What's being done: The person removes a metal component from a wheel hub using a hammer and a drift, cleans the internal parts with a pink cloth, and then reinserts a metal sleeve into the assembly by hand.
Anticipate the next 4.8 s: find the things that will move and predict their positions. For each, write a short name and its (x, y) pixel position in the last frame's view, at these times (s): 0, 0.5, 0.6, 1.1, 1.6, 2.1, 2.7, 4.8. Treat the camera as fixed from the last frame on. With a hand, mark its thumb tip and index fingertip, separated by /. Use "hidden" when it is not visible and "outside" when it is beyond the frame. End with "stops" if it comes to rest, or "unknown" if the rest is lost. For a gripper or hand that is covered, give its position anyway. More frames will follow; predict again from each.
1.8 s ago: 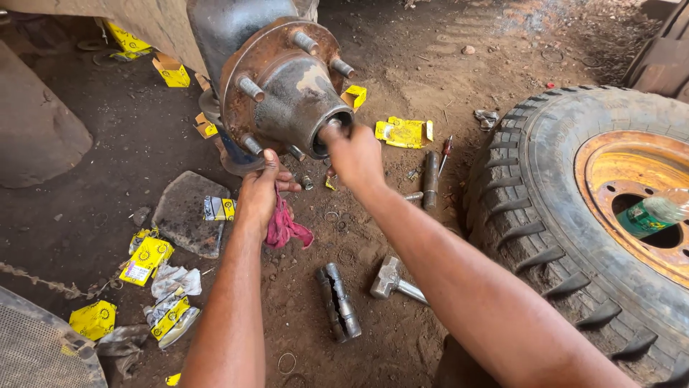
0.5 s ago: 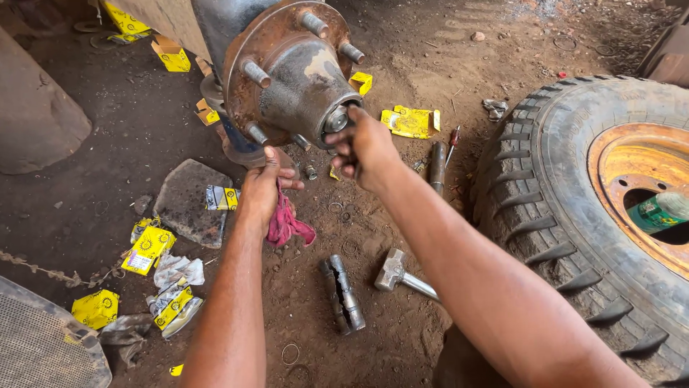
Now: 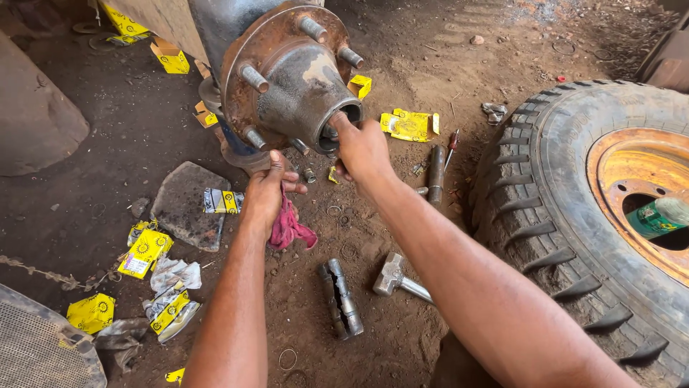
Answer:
pink cloth: (289, 226) (289, 230) (286, 229) (292, 230) (365, 198) (373, 163) (346, 140) hidden
steel hex axle nut: (333, 129) (335, 128) (334, 127) (351, 128) stops
left hand: (272, 152)/(289, 170) (277, 155)/(294, 178) (273, 154)/(287, 169) (283, 155)/(292, 169) (352, 168)/(366, 186) (343, 156)/(363, 177) (300, 186)/(300, 209) unknown
right hand: (334, 113)/(340, 139) (336, 112)/(329, 140) (337, 114)/(328, 145) (382, 129)/(375, 158) (363, 179)/(357, 184) (381, 154)/(384, 133) (361, 127)/(357, 116) outside

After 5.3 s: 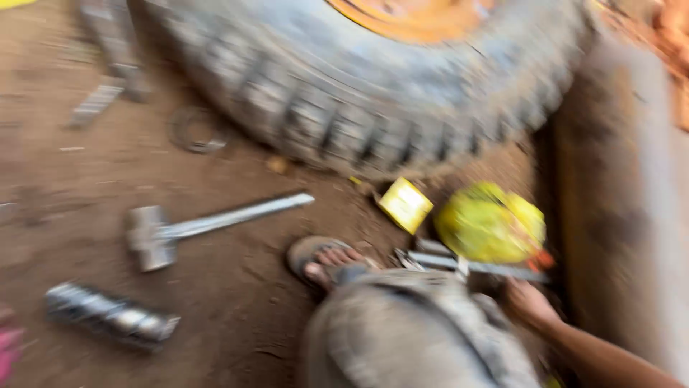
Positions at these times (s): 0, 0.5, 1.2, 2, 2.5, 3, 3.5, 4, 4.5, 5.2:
pink cloth: hidden (36, 371) outside outside outside outside outside outside outside outside
large dark socket with blue band: (452, 252) (306, 210) (138, 71) outside outside outside outside outside outside outside
right hand: (504, 303)/(504, 285) (355, 200)/(291, 176) (99, 51)/(118, 67) outside outside outside outside outside outside outside

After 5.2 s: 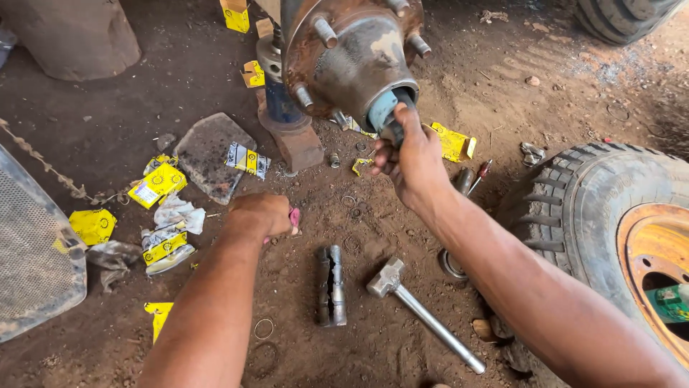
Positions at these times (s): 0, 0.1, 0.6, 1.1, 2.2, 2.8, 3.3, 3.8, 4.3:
pink cloth: (293, 219) (291, 223) (291, 226) (341, 210) (391, 132) (380, 146) (444, 122) (382, 170) (376, 176)
left hand: (288, 230)/(274, 222) (283, 229)/(273, 224) (298, 232)/(280, 240) (364, 170)/(363, 184) (382, 115)/(393, 106) (369, 138)/(415, 100) (364, 142)/(416, 99) (361, 133)/(403, 102) (365, 141)/(413, 102)
right hand: (401, 107)/(391, 129) (410, 99)/(390, 126) (411, 88)/(388, 123) (398, 174)/(393, 177) (393, 151)/(400, 124) (389, 164)/(390, 161) (457, 116)/(466, 126) (406, 128)/(419, 104) (389, 167)/(386, 136)

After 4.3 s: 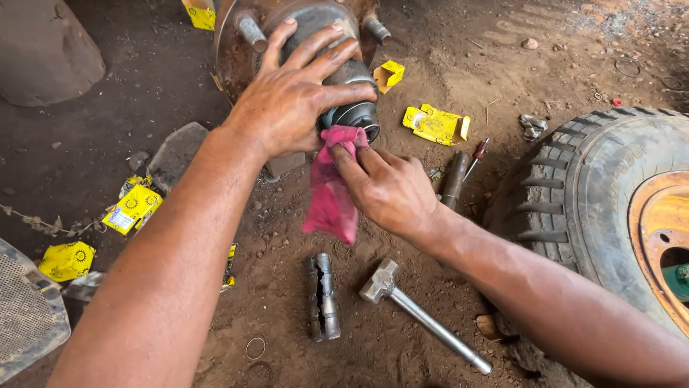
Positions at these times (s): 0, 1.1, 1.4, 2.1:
pink cloth: (334, 189) (422, 112) (316, 193) (405, 225)
left hand: (323, 147)/(369, 97) (326, 149)/(369, 96) (330, 142)/(381, 93) (366, 155)/(373, 85)
right hand: (349, 176)/(339, 142) (370, 133)/(375, 112) (360, 174)/(340, 166) (409, 162)/(396, 167)

